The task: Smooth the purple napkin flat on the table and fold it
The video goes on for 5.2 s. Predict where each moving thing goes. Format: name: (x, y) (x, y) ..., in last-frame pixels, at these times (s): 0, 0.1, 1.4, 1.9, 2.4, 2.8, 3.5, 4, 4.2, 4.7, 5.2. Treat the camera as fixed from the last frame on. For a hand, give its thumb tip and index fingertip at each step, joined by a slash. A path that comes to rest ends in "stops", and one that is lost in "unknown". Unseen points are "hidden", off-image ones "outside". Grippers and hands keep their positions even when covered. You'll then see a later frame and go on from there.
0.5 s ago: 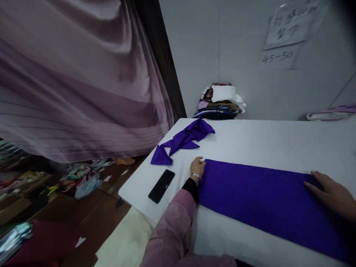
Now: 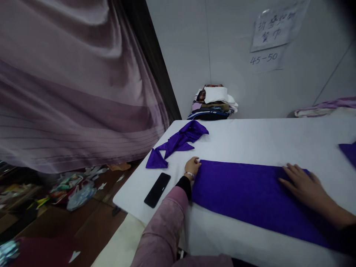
left hand: (199, 164)/(200, 159) (199, 164)/(200, 159) (200, 162)/(201, 157) (203, 161)/(203, 159) (200, 162)/(200, 158) (199, 162)/(197, 158) (200, 162)/(199, 159) (197, 162)/(197, 162) (196, 160)/(196, 162) (196, 158)/(196, 161) (237, 189)/(227, 173)
right hand: (282, 180)/(281, 169) (269, 182)/(267, 170) (229, 164)/(227, 162) (219, 176)/(218, 167) (213, 181)/(211, 169) (209, 183)/(208, 170) (209, 183)/(208, 171) (204, 183)/(205, 169) (218, 178)/(218, 165) (291, 172)/(295, 162) (235, 184)/(235, 170)

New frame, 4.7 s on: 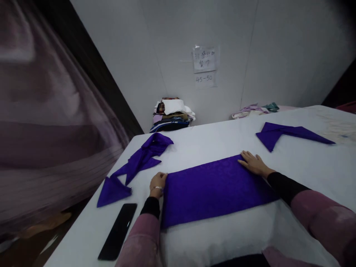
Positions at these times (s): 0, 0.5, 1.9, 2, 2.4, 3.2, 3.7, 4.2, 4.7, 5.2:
left hand: (165, 173)/(165, 176) (206, 191)/(196, 179) (221, 215)/(206, 195) (226, 212)/(210, 191) (179, 209)/(169, 199) (201, 210)/(188, 195) (190, 197)/(182, 185) (178, 183)/(169, 177) (203, 201)/(195, 187) (163, 210)/(155, 202)
right hand: (238, 161)/(239, 153) (204, 186)/(202, 173) unknown

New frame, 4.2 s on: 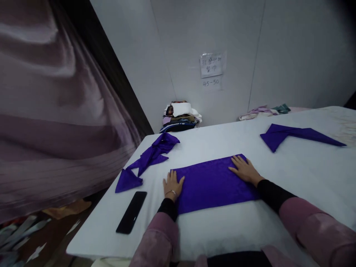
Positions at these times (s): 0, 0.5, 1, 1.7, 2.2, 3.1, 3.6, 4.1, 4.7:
purple cloth napkin: (212, 183) (212, 183) (212, 183) (220, 183) (217, 183) (231, 175) (235, 177) (247, 171) (253, 171)
left hand: (183, 177)/(176, 171) (205, 194)/(198, 182) (169, 199)/(162, 191) (176, 197)/(173, 194) (172, 193)/(170, 192) (195, 188)/(193, 184) (196, 181)/(194, 178) (268, 155)/(258, 149) (249, 192)/(246, 182)
right hand: (229, 168)/(230, 159) (212, 191)/(211, 176) (261, 181)/(262, 169) (238, 203)/(232, 187) (255, 173)/(254, 164) (270, 168)/(271, 164) (222, 194)/(216, 182) (275, 158)/(263, 159) (275, 170)/(266, 159)

